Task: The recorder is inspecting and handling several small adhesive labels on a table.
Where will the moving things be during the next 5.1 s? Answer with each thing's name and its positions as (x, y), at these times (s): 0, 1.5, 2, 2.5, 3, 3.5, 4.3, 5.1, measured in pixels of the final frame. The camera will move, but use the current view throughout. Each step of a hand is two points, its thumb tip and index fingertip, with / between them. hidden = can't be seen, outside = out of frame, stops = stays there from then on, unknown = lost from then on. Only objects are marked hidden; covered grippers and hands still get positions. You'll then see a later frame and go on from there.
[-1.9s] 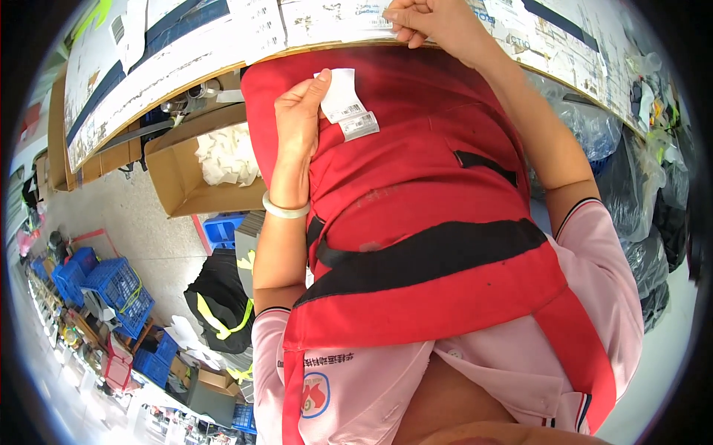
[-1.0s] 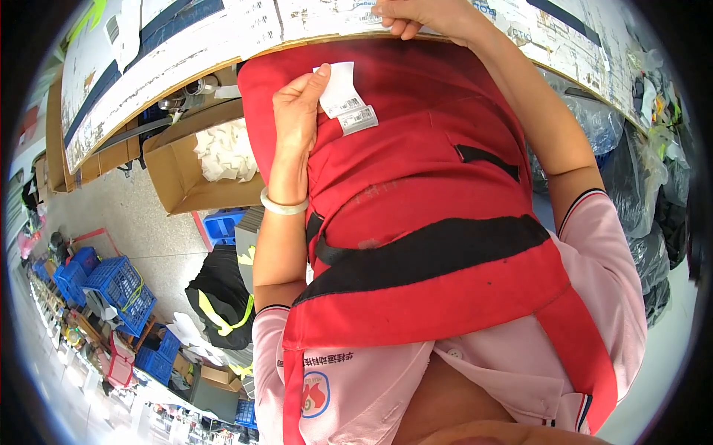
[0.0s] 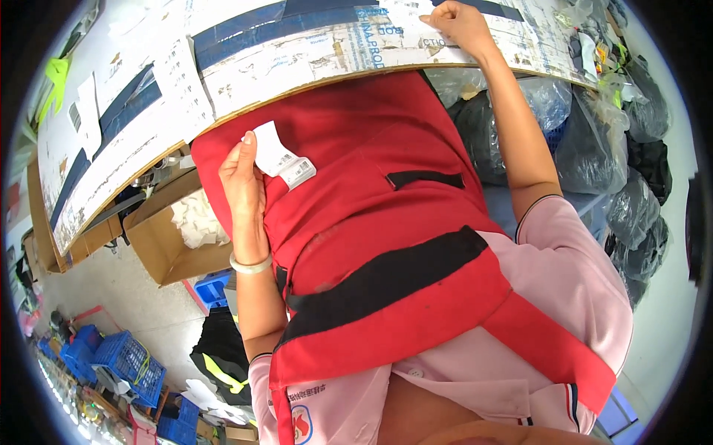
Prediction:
white barcode label strip: (277, 156) (299, 159) (299, 159) (298, 159) (291, 166) (290, 156) (289, 149) (292, 165)
left hand: (248, 136)/(260, 137) (251, 132)/(284, 139) (256, 132)/(286, 137) (255, 131)/(286, 137) (252, 144)/(275, 138) (268, 144)/(275, 134) (262, 140)/(284, 142) (267, 138)/(285, 141)
right hand: (428, 16)/(438, 19) (297, 62)/(303, 69) (288, 63)/(297, 70) (287, 65)/(297, 72) (412, 13)/(417, 20) (380, 52)/(385, 50) (295, 117)/(292, 117) (293, 62)/(299, 68)

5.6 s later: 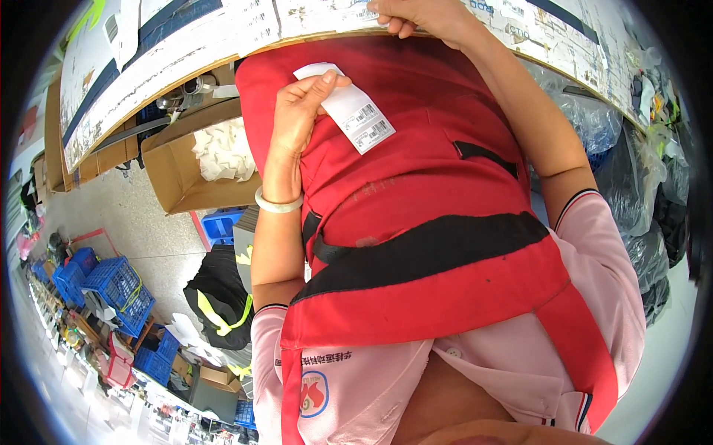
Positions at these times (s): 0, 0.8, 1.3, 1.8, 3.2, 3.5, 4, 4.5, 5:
left hand: (331, 74)/(347, 82) (330, 75)/(345, 82) (330, 86)/(344, 84) (345, 94)/(351, 80) (328, 75)/(353, 90) (332, 77)/(353, 89) stops
right hand: (378, 4)/(380, 12) (374, 5)/(379, 13) (494, 4)/(498, 12) (410, 58)/(412, 62) (383, 7)/(389, 10) (373, 3)/(385, 13) (369, 5)/(379, 13) (369, 5)/(377, 13) outside/(409, 6)

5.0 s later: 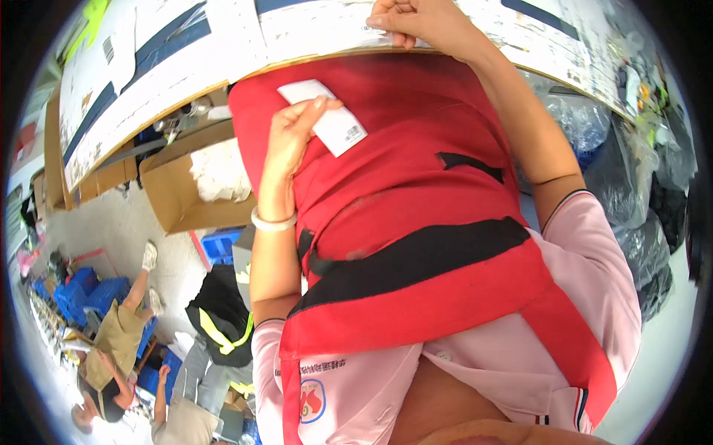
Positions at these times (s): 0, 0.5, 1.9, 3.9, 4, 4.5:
small white tag: hidden hidden (345, 33) (330, 34) (329, 33) (424, 11)
left hand: (320, 103)/(335, 107) (334, 116)/(335, 99) (315, 98)/(336, 109) (322, 103)/(335, 107) (322, 104)/(335, 108) (317, 109)/(331, 112)
right hand: (379, 18)/(385, 24) (495, 21)/(502, 20) (367, 26)/(371, 32) (352, 26)/(359, 35) (353, 26)/(359, 35) (450, 8)/(447, 15)

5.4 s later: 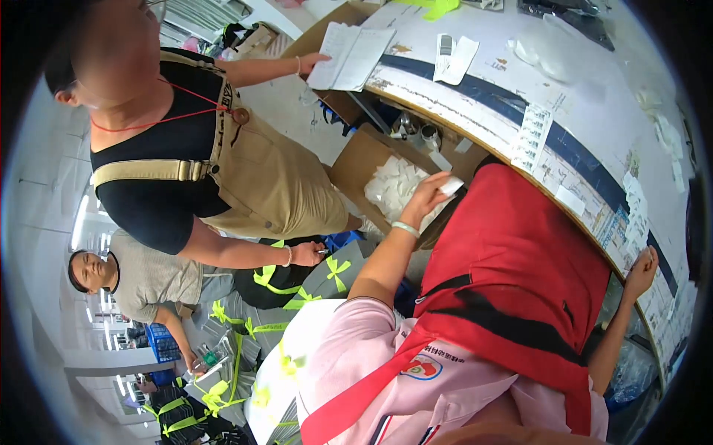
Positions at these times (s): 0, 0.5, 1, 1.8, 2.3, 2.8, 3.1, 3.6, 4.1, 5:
white barcode label strip: (531, 137) (531, 137) (531, 137) (531, 137) (531, 137) (531, 137) (531, 137) (531, 137) (531, 137) (516, 125)
left hand: (445, 176)/(450, 172) (440, 255)/(439, 249) (432, 228)/(430, 225) (433, 235)/(433, 240) (482, 198)/(483, 192) (490, 196)/(491, 188) (487, 197)/(488, 189) (489, 197)/(491, 189) (487, 180)/(489, 175) (509, 118)/(507, 113)
right hand: (647, 252)/(650, 245) (649, 251)/(651, 246) (644, 245)/(646, 240) (642, 243)/(644, 238) (647, 231)/(650, 222) (652, 289)/(656, 280) (671, 299)/(666, 281) unknown

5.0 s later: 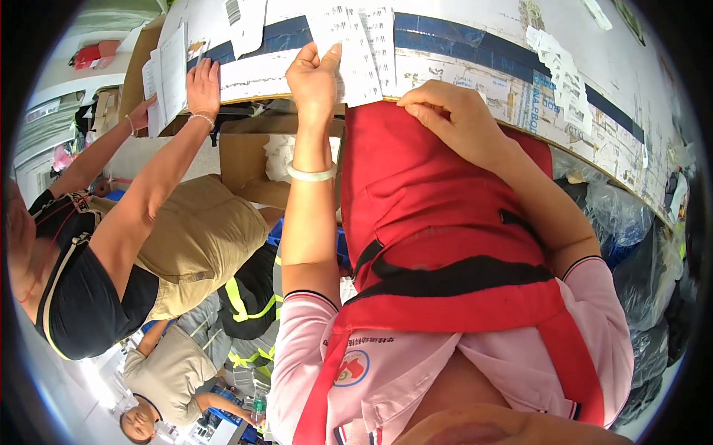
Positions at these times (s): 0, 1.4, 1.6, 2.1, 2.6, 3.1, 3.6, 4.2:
white barcode label strip: (346, 53) (403, 159) (404, 160) (412, 165) (431, 170) stops
small barcode sticker: hidden (409, 133) (410, 134) (418, 145) (435, 146) (463, 96) (459, 96) (457, 94)
left hand: (339, 47)/(335, 40) (408, 136)/(411, 131) (406, 138)/(411, 133) (419, 148)/(419, 139) (429, 156)/(433, 149) (411, 144)/(418, 142) (417, 149)/(422, 147) (416, 149)/(422, 145)
right hand: (417, 109)/(409, 106) (425, 128)/(421, 130) (428, 130)/(420, 132) (429, 147)/(419, 153) (445, 139)/(441, 140) (480, 90)/(477, 93) (473, 91)/(473, 97) (470, 90)/(471, 98)

